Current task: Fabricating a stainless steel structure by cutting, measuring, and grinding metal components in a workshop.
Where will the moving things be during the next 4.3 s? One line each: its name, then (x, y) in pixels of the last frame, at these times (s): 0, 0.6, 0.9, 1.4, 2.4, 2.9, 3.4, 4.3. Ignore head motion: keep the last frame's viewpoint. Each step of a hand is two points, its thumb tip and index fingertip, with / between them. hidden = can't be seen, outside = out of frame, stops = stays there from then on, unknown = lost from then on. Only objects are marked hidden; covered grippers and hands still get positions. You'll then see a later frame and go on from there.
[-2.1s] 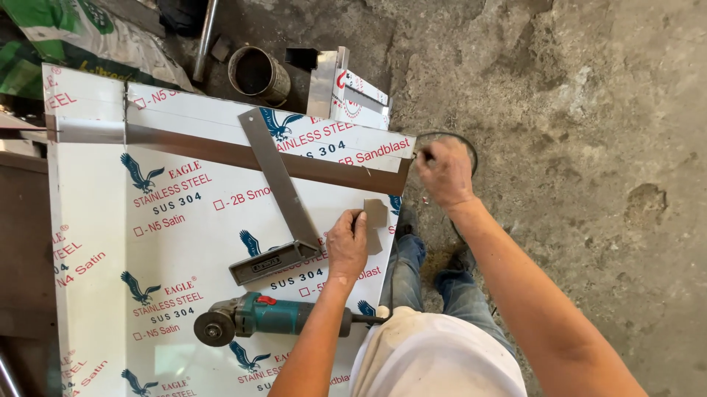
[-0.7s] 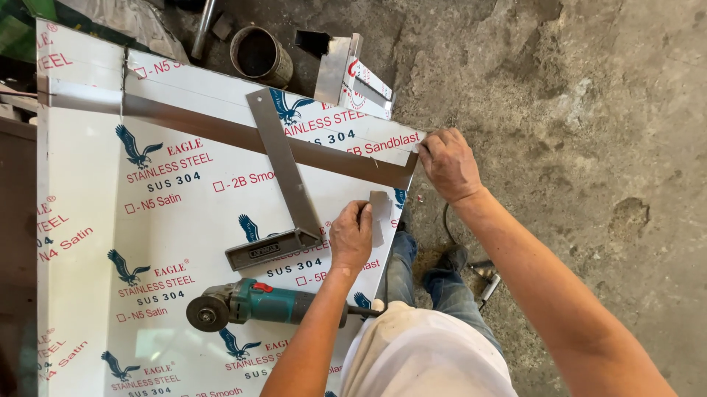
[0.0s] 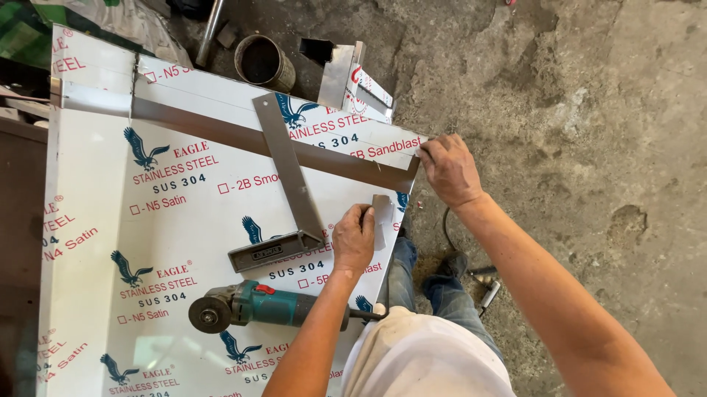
right hand: (419, 153)/(426, 149) (420, 159)/(424, 156) (429, 151)/(436, 150) (417, 155)/(427, 148) (431, 149)/(441, 150) (432, 138)/(444, 139) (422, 148)/(431, 152) (429, 154)/(420, 165)

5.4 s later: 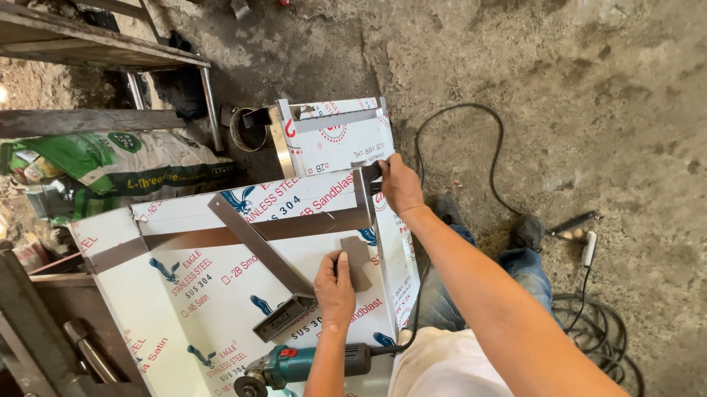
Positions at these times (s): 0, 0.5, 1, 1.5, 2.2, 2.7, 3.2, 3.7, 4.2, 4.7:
teal angle grinder: (296, 365) (296, 365) (296, 365) (296, 365) (330, 375) (333, 213) (321, 130) (256, 91) (288, 105) (301, 103)
small flat metal plate: (356, 260) (352, 261) (331, 271) (284, 290) stops
left hand: (342, 253)/(344, 254) (337, 256)/(340, 255) (317, 276)/(318, 273) (264, 351)/(257, 365) (359, 343)/(364, 364) (371, 175)/(368, 209) outside/(372, 66) (354, 121)/(359, 105) (307, 100)/(317, 121) (312, 85)/(324, 115)
right hand: (381, 161)/(390, 164) (459, 161)/(464, 175) (647, 178)/(652, 189) (610, 55)/(616, 62) (330, 132)/(339, 121) (334, 204)/(352, 207) (284, 152)/(327, 147) (240, 127)/(273, 108) (278, 145)/(293, 113) (296, 146)/(304, 115)

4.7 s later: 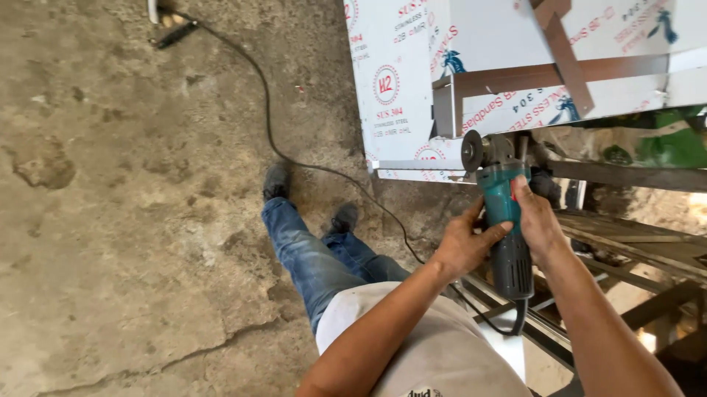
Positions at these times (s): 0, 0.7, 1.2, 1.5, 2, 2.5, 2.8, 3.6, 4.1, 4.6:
teal angle grinder: (504, 207) (509, 207) (514, 210) (512, 206) (507, 205) (502, 210) (500, 215) (488, 223) (493, 230) (495, 221)
left hand: (508, 226)/(485, 196) (506, 216)/(488, 196) (508, 214)/(490, 199) (507, 207)/(495, 199) (502, 201)/(489, 197) (499, 206)/(498, 201) (498, 209)/(493, 204) (486, 200)/(483, 215) (487, 208)/(489, 212) (488, 201)/(488, 205)
right hand: (525, 180)/(500, 197) (521, 180)/(499, 198) (520, 185)/(503, 196) (518, 178)/(500, 189) (509, 171)/(491, 188) (507, 178)/(491, 194) (509, 184)/(494, 199) (499, 193)/(484, 206) (502, 197)/(491, 213) (502, 188)/(489, 201)

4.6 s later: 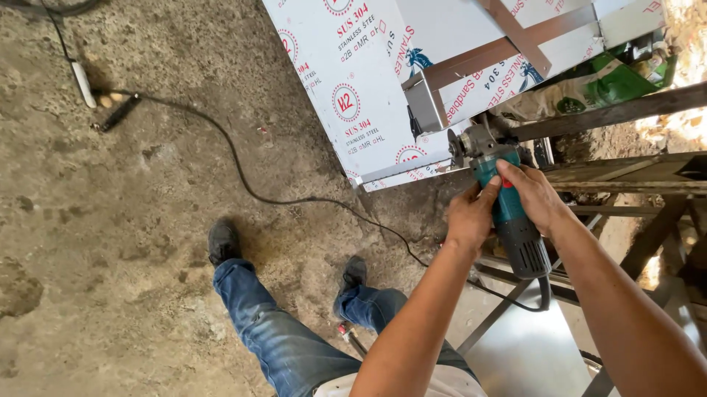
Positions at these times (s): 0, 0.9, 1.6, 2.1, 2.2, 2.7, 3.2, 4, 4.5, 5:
teal angle grinder: (505, 196) (504, 188) (506, 188) (506, 188) (504, 186) (503, 188) (508, 184) (539, 237) (549, 238) (556, 199)
folded steel panel with eagle-print film: (492, 28) (492, 28) (492, 28) (492, 28) (492, 28) (492, 28) (492, 28) outside outside outside
left hand: (496, 179)/(493, 184) (496, 171)/(492, 177) (498, 171)/(486, 179) (498, 170)/(488, 179) (496, 170)/(489, 180) (493, 170)/(485, 178) (495, 165)/(489, 175) (406, 101)/(422, 106) (397, 109)/(410, 118) (424, 117)/(415, 118)
right hand: (504, 162)/(493, 179) (504, 155)/(494, 173) (507, 154)/(498, 171) (505, 153)/(498, 172) (503, 153)/(496, 170) (502, 154)/(494, 168) (510, 149)/(502, 164) (557, 194)/(526, 216) (570, 199)/(536, 217) (564, 152)/(544, 182)

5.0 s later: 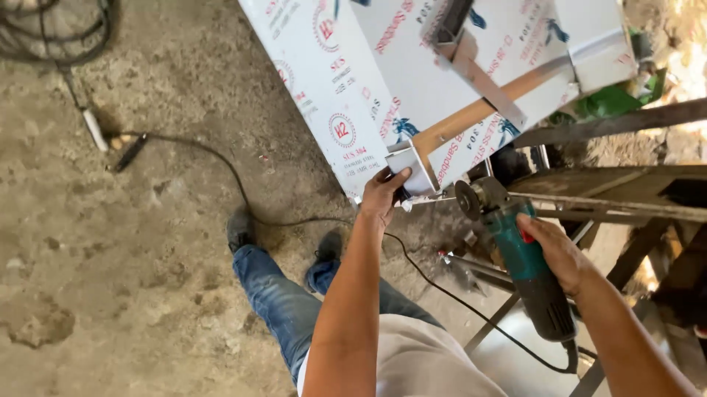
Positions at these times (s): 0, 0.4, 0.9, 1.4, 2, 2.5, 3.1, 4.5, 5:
teal angle grinder: (519, 254) (501, 251) (500, 246) (499, 244) (498, 233) (500, 229) (501, 228) (497, 228) (495, 230)
folded steel panel with eagle-print film: (470, 50) (464, 68) (466, 72) (460, 70) (451, 65) (442, 63) (442, 58) (434, 52) (435, 45)
right hand: (525, 214)/(510, 235) (500, 217)/(488, 236) (497, 213)/(486, 232) (494, 210)/(484, 229) (493, 199)/(481, 217) (495, 195)/(485, 214) (496, 196)/(485, 215) (490, 194)/(479, 211) (489, 194)/(481, 212)

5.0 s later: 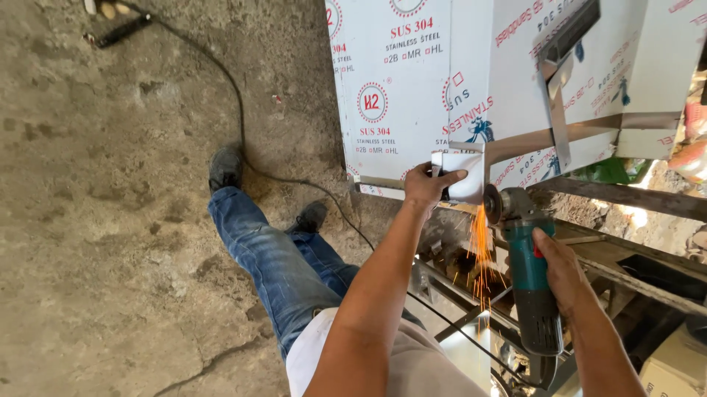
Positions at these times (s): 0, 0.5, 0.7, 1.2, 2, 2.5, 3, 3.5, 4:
teal angle grinder: (529, 265) (527, 252) (528, 252) (528, 254) (527, 250) (527, 250) (529, 243) stops
folded steel panel with eagle-print film: (555, 66) (569, 27) (565, 31) stops
right hand: (540, 231)/(516, 243) (541, 220)/(518, 235) (541, 219)/(515, 230) (540, 224)/(516, 234) (538, 217)/(515, 229) (537, 216)/(514, 231) (538, 211)/(515, 228) (537, 210)/(514, 228) (536, 205)/(513, 224)

